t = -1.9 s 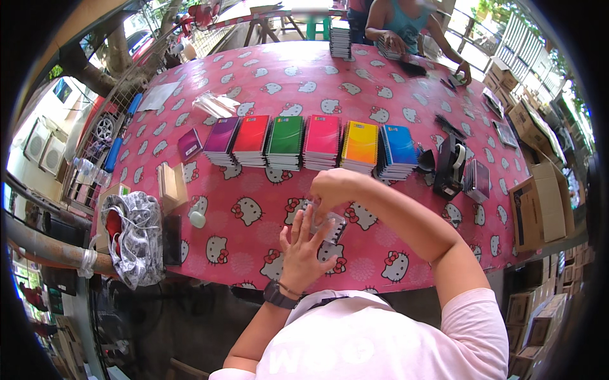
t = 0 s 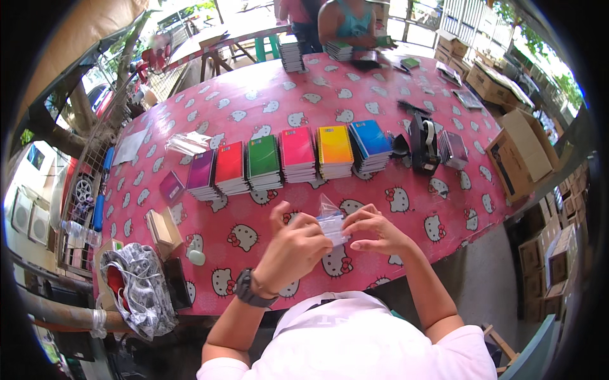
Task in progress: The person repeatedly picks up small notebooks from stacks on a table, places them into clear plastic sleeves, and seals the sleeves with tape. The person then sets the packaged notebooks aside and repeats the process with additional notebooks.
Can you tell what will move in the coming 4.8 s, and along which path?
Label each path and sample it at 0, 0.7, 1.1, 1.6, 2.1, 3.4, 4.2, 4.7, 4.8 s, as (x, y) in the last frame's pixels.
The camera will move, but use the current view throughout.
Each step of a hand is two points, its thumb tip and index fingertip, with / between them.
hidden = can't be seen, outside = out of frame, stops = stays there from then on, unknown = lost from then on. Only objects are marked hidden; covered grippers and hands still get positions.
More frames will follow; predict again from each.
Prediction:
left hand: (324, 249)/(325, 244) (319, 206)/(328, 181) (319, 239)/(318, 233) (289, 258)/(315, 238) (292, 258)/(315, 236) (311, 260)/(336, 236) (317, 225)/(304, 199) (317, 222)/(312, 194) (320, 236)/(317, 202)
right hand: (352, 249)/(347, 238) (355, 217)/(343, 196) (348, 254)/(341, 236) (353, 260)/(327, 244) (344, 262)/(324, 247) (383, 174)/(383, 181) (337, 207)/(334, 207) (336, 249)/(337, 239) (330, 246)/(333, 232)

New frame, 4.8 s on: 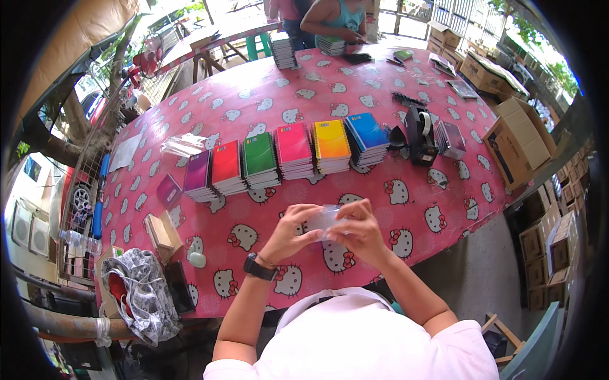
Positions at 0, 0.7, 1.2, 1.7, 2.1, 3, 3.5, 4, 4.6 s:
plastic-wrapped bundle of notebooks: (323, 223) (323, 228) (326, 236) (323, 237) (328, 236) (327, 234) (326, 236) (407, 192) (461, 142)
left hand: (321, 236)/(317, 201) (325, 231)/(309, 209) (333, 255)/(328, 233) (337, 262)/(332, 232) (339, 261)/(336, 230) (340, 255)/(342, 224) (333, 251)/(321, 206) (385, 195)/(363, 172) (359, 213)/(351, 204)
right hand: (332, 244)/(334, 231) (330, 235)/(338, 229) (327, 221)/(328, 220) (430, 142)/(433, 147) (422, 165)/(421, 167) (326, 228)/(330, 213) (333, 225)/(334, 212) (406, 221)/(424, 184) (449, 146)/(460, 138)

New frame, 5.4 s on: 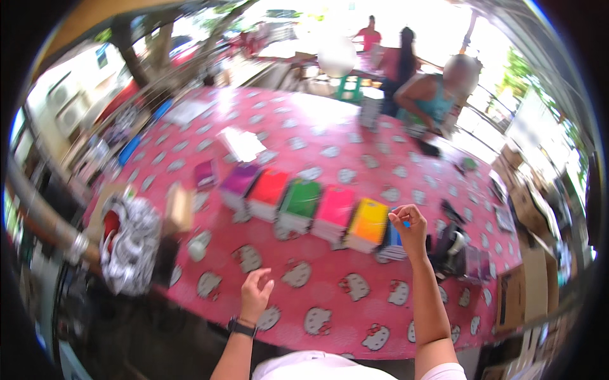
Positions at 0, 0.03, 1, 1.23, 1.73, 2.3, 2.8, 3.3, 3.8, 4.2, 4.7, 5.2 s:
bunch of clear plastic sheets: (242, 144) (242, 144) (213, 124) (236, 195) (274, 266) (281, 183) (191, 193) stops
single clear plastic sheet: hidden hidden hidden hidden (256, 276) (237, 280) (238, 271) (288, 276) (307, 276) (276, 279) stops
purple spiral notebook: (241, 179) (241, 179) (241, 179) (241, 179) (241, 179) (241, 179) (241, 179) (241, 179) (241, 179) (241, 179) (245, 174) (264, 255)
left hand: (268, 282)/(266, 271) (259, 282)/(257, 272) (234, 295)/(235, 289) (229, 247)/(235, 239) (247, 270)/(247, 263) (227, 271)/(223, 266) (220, 271)/(218, 269) (263, 266)/(259, 249) (287, 291)/(287, 264) (285, 283)/(285, 265) (296, 292)/(301, 280) (249, 260)/(235, 238)
right hand: (388, 214)/(392, 214) (372, 213)/(377, 214) (234, 130)/(233, 126) (284, 204)/(287, 197) (301, 274)/(320, 258) (268, 203)/(272, 197) (247, 248)/(245, 234) (310, 296)/(324, 278) (331, 283)/(345, 268) (277, 248)/(279, 235) (224, 197)/(219, 186) (268, 235)/(263, 229)

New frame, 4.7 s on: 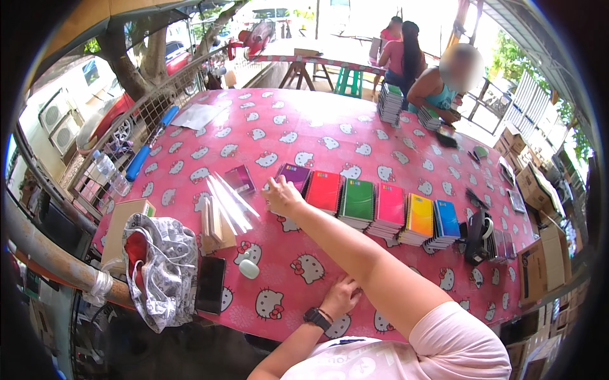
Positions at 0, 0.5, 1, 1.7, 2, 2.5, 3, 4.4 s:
purple spiral notebook: (292, 178) (342, 263) (349, 289) (348, 288) (348, 288) (348, 297) (338, 277) hidden
red spiral notebook: (324, 191) (324, 191) (324, 191) (324, 192) (324, 192) (374, 265) (354, 287) (369, 298)
green spiral notebook: (358, 199) (358, 199) (358, 199) (358, 199) (358, 199) (358, 199) (358, 199) (353, 285)
left hand: (360, 294)/(365, 282) (328, 270)/(306, 248) (351, 286)/(347, 277) (348, 283)/(344, 277) (347, 283)/(344, 276) (345, 272)/(344, 278) (345, 281)/(340, 277) (345, 279)/(343, 277)
right hand: (272, 204)/(265, 192) (347, 242)/(341, 236) (311, 206)/(316, 199) (310, 206)/(303, 200) (310, 206)/(304, 197) (372, 235)/(366, 230) (349, 220)/(345, 209) (379, 219)/(372, 213)

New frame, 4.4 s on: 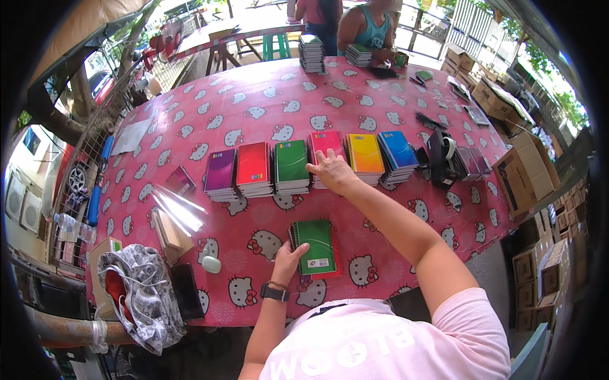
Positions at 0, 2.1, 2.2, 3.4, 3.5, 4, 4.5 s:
green spiral notebook: (315, 246) (331, 272) (331, 272) hidden hidden hidden hidden
pink spiral notebook: (326, 148) (331, 250) (332, 250) hidden hidden hidden hidden
yellow spiral notebook: (364, 154) (311, 245) (311, 246) (303, 248) hidden hidden hidden
blue spiral notebook: (398, 149) (398, 149) (398, 149) (324, 246) (330, 249) (325, 252) (313, 252)
left hand: (306, 242)/(305, 240) (302, 243)/(302, 238) (302, 244)/(302, 238) (318, 248)/(304, 234) (324, 255)/(307, 227) (322, 260)/(308, 226) (315, 251)/(297, 231)
right hand: (321, 170)/(312, 166) (362, 192)/(364, 190) (373, 169)/(375, 169) (331, 239)/(346, 211) (337, 248)/(341, 215) (328, 259)/(329, 225) (356, 229)/(362, 209)

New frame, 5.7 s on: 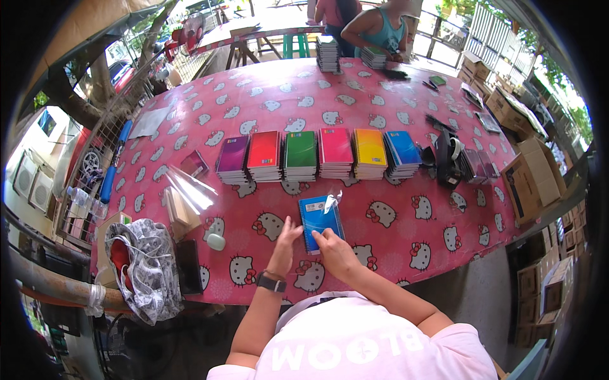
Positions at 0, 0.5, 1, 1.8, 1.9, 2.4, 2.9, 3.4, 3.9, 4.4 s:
single clear plastic sheet: (325, 220) (318, 209) (322, 225) (311, 224) (322, 223) (322, 220) (327, 223) (323, 224) (321, 224) (329, 226)
left hand: (302, 229)/(288, 218) (317, 233)/(300, 217) (307, 229)/(300, 218) (289, 232)/(284, 225) (309, 231)/(304, 217) (314, 229)/(313, 216) (319, 231)/(313, 203) (326, 231)/(320, 203) (322, 234)/(315, 205) (331, 231)/(315, 192)
right hand: (323, 251)/(315, 233) (317, 162)/(319, 159) (319, 228)/(320, 204) (308, 223)/(315, 206) (306, 211)/(318, 211) (317, 207)/(322, 209) (326, 246)/(324, 199) (324, 252)/(324, 195) (454, 164)/(465, 161) (325, 205)/(330, 192)

